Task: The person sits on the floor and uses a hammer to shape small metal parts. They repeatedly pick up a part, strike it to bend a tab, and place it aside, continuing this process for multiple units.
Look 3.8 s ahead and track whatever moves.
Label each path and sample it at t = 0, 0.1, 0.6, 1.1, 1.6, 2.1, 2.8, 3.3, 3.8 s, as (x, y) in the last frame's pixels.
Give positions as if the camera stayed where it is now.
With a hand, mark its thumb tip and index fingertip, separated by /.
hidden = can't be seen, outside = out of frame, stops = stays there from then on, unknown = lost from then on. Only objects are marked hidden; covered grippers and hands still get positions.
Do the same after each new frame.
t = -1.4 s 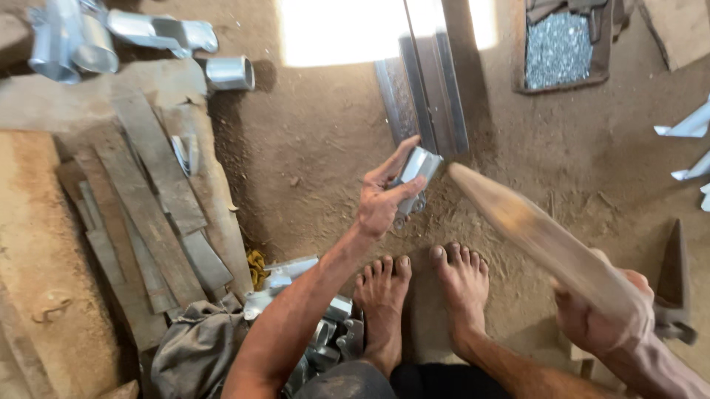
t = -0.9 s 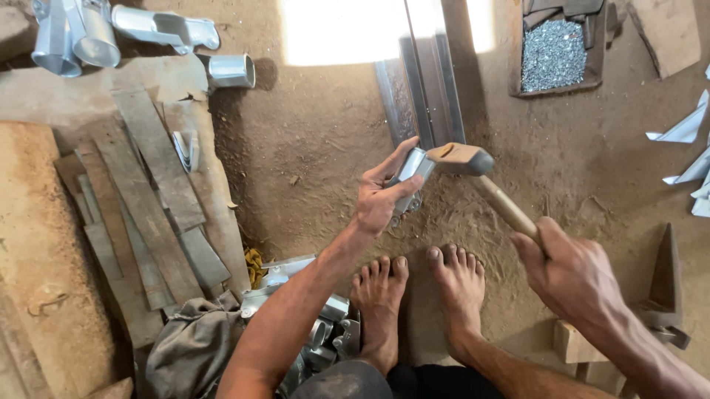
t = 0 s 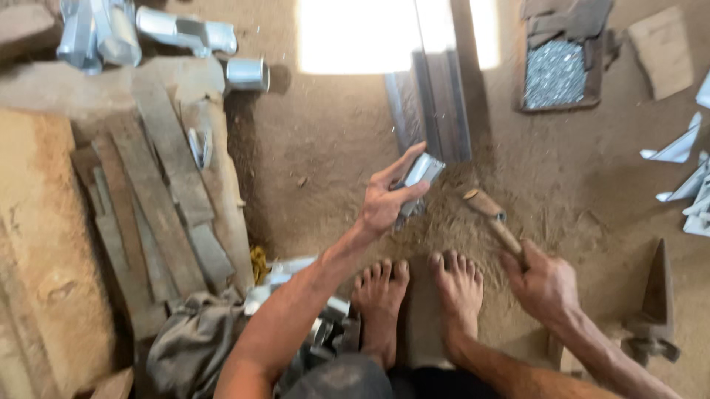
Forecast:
tubular sheet-metal part with tab: (419, 180) (416, 179) (378, 221) (397, 198) (409, 220) (409, 219) (401, 189) (393, 160) (398, 154)
wooden-handled metal hammer: (499, 229) (502, 229) (466, 246) (466, 246) (466, 246) (466, 246) (466, 246) (466, 246) (472, 243)
left hand: (429, 184)/(421, 139) (422, 195)/(415, 147) (391, 220)/(370, 189) (412, 202)/(407, 164) (415, 220)/(420, 195) (408, 213)/(421, 192) (416, 188)/(416, 174) (407, 166)/(406, 151) (396, 176)/(395, 159)
right hand: (498, 257)/(514, 261) (511, 254)/(522, 257) (532, 80)/(538, 78) (446, 167)/(444, 162) (446, 193)/(442, 188) (418, 202)/(418, 191) (478, 262)/(490, 240) (474, 278)/(483, 266) (473, 266)/(480, 255)

